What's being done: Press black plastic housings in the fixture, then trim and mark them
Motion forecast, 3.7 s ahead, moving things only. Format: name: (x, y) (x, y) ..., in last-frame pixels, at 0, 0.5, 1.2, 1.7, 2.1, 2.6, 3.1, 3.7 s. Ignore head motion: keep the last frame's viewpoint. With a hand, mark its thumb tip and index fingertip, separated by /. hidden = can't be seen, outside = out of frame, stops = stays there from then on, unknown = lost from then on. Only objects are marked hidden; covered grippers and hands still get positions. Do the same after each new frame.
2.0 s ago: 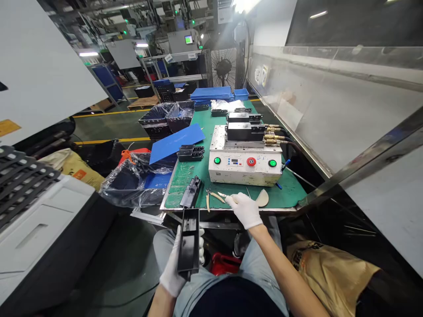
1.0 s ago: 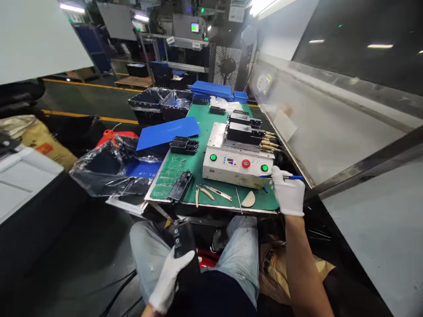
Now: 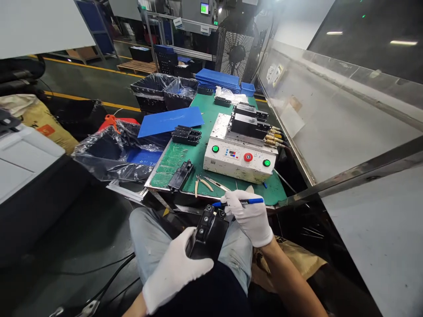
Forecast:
black plastic housing: (209, 235) (209, 232) (204, 229) (203, 227) (197, 222) (189, 203) (189, 197) (162, 193)
blue marker pen: (239, 203) (233, 215) (226, 227) (228, 219) (239, 230) (204, 263) (226, 263) (201, 248)
left hand: (207, 261)/(206, 243) (213, 251)/(207, 232) (212, 241)/(206, 222) (212, 239)/(204, 221) (205, 223)/(199, 216) (195, 197)/(192, 196) (191, 192)/(192, 193) (175, 193)/(172, 187)
right hand: (226, 191)/(223, 203) (218, 206)/(217, 218) (214, 217)/(212, 227) (217, 210)/(214, 217) (227, 220)/(219, 222) (197, 253)/(189, 250) (217, 248)/(210, 249) (193, 243)/(183, 235)

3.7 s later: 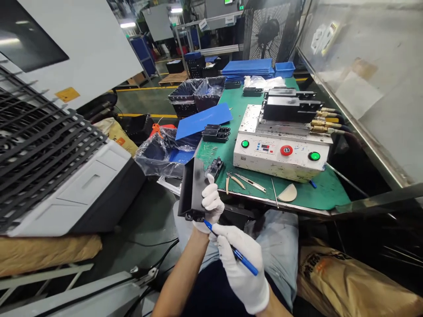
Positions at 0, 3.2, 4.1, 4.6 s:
black plastic housing: (194, 189) (217, 129) stops
black plastic housing: (215, 169) (204, 169) (199, 169) (185, 185)
blue marker pen: (231, 248) (241, 224) (238, 233) (236, 234)
left hand: (206, 190)/(203, 185) (210, 165)/(208, 162) (194, 165)/(203, 163) (192, 176)/(195, 173)
right hand: (223, 241)/(213, 233) (233, 217)/(226, 210) (228, 224)/(220, 221) (224, 226)/(213, 222)

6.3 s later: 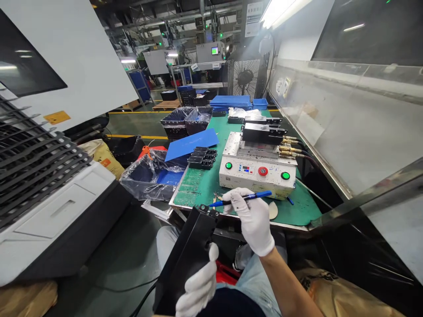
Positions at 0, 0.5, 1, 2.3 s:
black plastic housing: (186, 260) (207, 256) (211, 249) (215, 235)
blue marker pen: (241, 198) (254, 199) (248, 199) (235, 213)
left hand: (201, 245)/(221, 257) (204, 243)/(211, 233) (215, 254)/(207, 222) (217, 250)/(211, 217)
right hand: (232, 192)/(225, 199) (242, 193)/(235, 201) (234, 194)/(231, 202) (223, 206)/(220, 216)

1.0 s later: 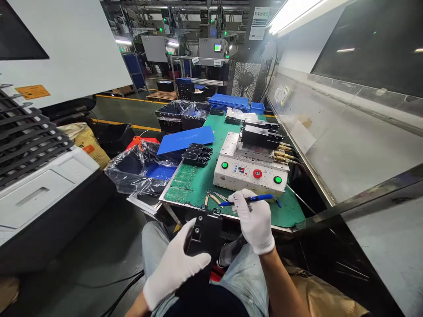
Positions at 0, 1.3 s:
black plastic housing: (204, 247) (209, 233)
blue marker pen: (247, 200) (233, 213)
right hand: (234, 194)/(229, 202) (221, 206)/(217, 215)

